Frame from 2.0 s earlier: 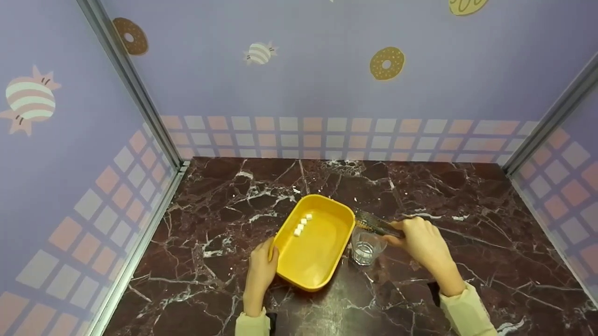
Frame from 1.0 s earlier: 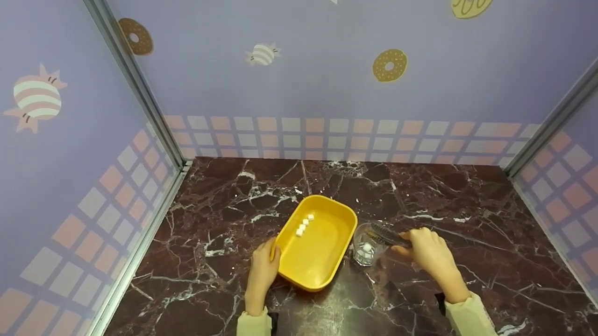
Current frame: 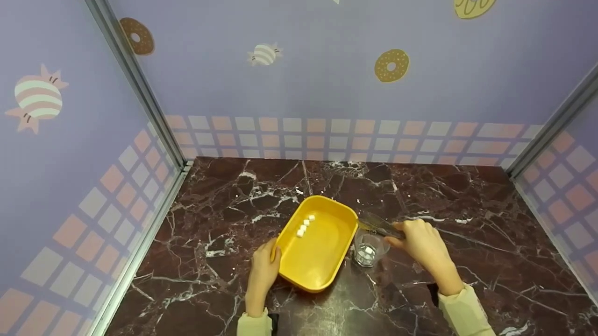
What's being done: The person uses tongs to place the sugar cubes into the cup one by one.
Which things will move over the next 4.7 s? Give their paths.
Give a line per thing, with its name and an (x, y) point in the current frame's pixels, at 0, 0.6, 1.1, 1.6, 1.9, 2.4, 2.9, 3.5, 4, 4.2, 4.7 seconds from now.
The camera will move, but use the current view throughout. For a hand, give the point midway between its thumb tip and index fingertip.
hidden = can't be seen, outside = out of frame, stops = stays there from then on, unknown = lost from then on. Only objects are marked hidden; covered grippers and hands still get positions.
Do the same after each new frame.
metal tongs: (379, 226) (351, 220) (331, 220) (316, 227) (312, 232) (308, 235) (308, 234) (311, 233) (312, 234) (313, 234) (319, 229)
right hand: (388, 236) (353, 223) (335, 225) (320, 231) (316, 234) (313, 237) (314, 235) (319, 235) (320, 235) (320, 235) (326, 233)

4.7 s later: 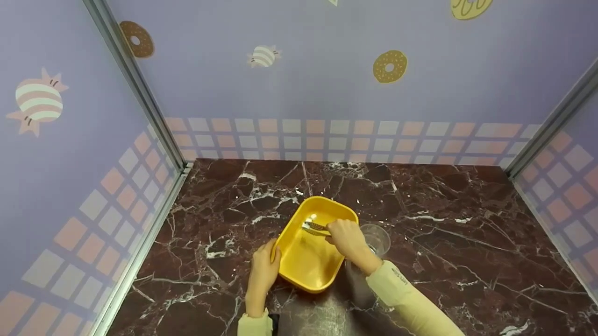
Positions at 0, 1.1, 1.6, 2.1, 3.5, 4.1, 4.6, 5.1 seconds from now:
metal tongs: (320, 230) (355, 220) (375, 227) (385, 238) (379, 231) (346, 219) (328, 217) (320, 220)
white sugar cube: (306, 226) (338, 213) (358, 217) (368, 228) (368, 250) (368, 250) hidden hidden
right hand: (326, 233) (359, 226) (379, 232) (388, 242) (382, 234) (348, 223) (331, 219) (325, 224)

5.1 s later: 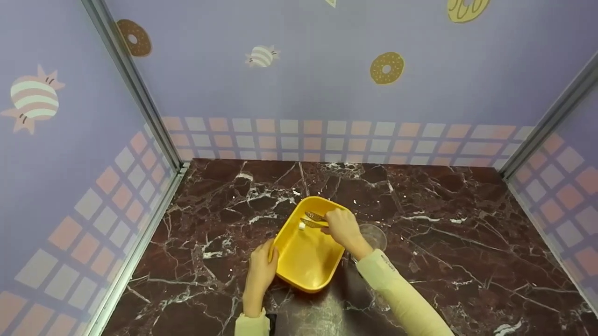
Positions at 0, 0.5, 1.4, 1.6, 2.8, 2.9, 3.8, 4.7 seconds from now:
metal tongs: (318, 220) (312, 225) (311, 226) (311, 227) (313, 229) (313, 229) (322, 222) (351, 218)
white sugar cube: (302, 225) (302, 225) (302, 225) (301, 225) (302, 227) (302, 227) (308, 219) (336, 211)
right hand: (322, 224) (318, 227) (318, 229) (318, 229) (319, 231) (320, 230) (329, 226) (354, 221)

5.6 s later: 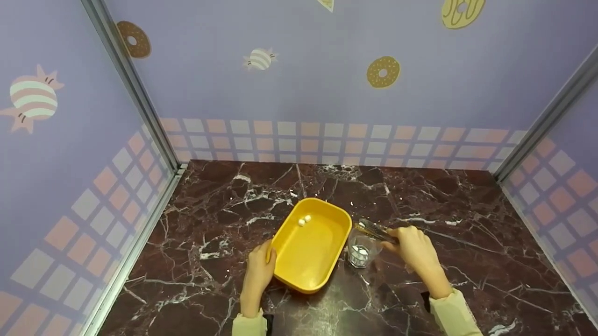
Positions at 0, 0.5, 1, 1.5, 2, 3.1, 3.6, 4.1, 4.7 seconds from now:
metal tongs: (377, 232) (379, 237) (375, 232) (369, 225) (349, 212) (324, 212) (319, 215) (316, 217) (314, 219)
white sugar cube: (362, 225) (364, 247) (364, 247) (364, 247) (364, 247) hidden hidden hidden hidden
right hand: (380, 235) (382, 238) (379, 234) (372, 231) (351, 217) (328, 213) (324, 213) (322, 213) (320, 210)

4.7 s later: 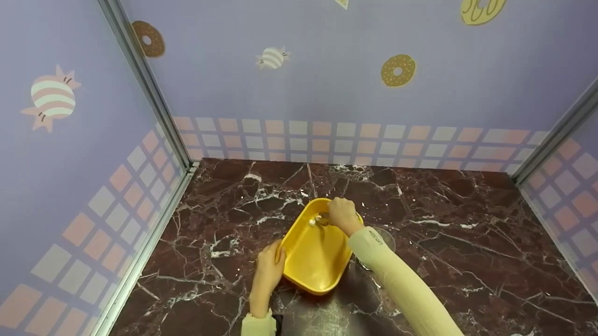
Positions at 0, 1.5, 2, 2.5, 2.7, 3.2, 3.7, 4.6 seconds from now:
metal tongs: (324, 219) (342, 210) (356, 207) (377, 214) (383, 219) (391, 233) stops
white sugar cube: (318, 218) (329, 207) (340, 203) (360, 208) (366, 213) (373, 227) (372, 247) (372, 247)
right hand: (330, 210) (349, 210) (360, 209) (381, 219) (386, 220) (394, 235) stops

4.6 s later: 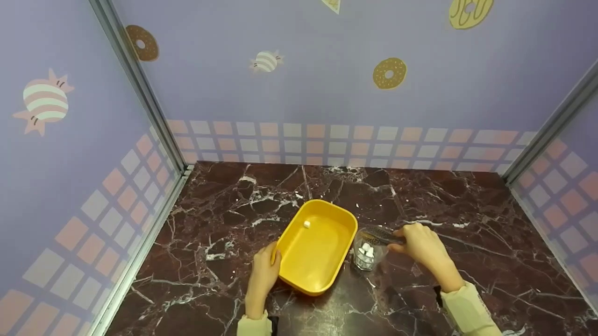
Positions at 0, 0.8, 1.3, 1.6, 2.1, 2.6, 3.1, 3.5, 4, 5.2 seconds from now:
metal tongs: (383, 237) (369, 220) (348, 208) (338, 207) (322, 210) (316, 217) (313, 224) (313, 224) (314, 224) (327, 223)
right hand: (387, 238) (372, 223) (351, 210) (342, 209) (329, 211) (323, 216) (320, 222) (320, 221) (322, 221) (334, 224)

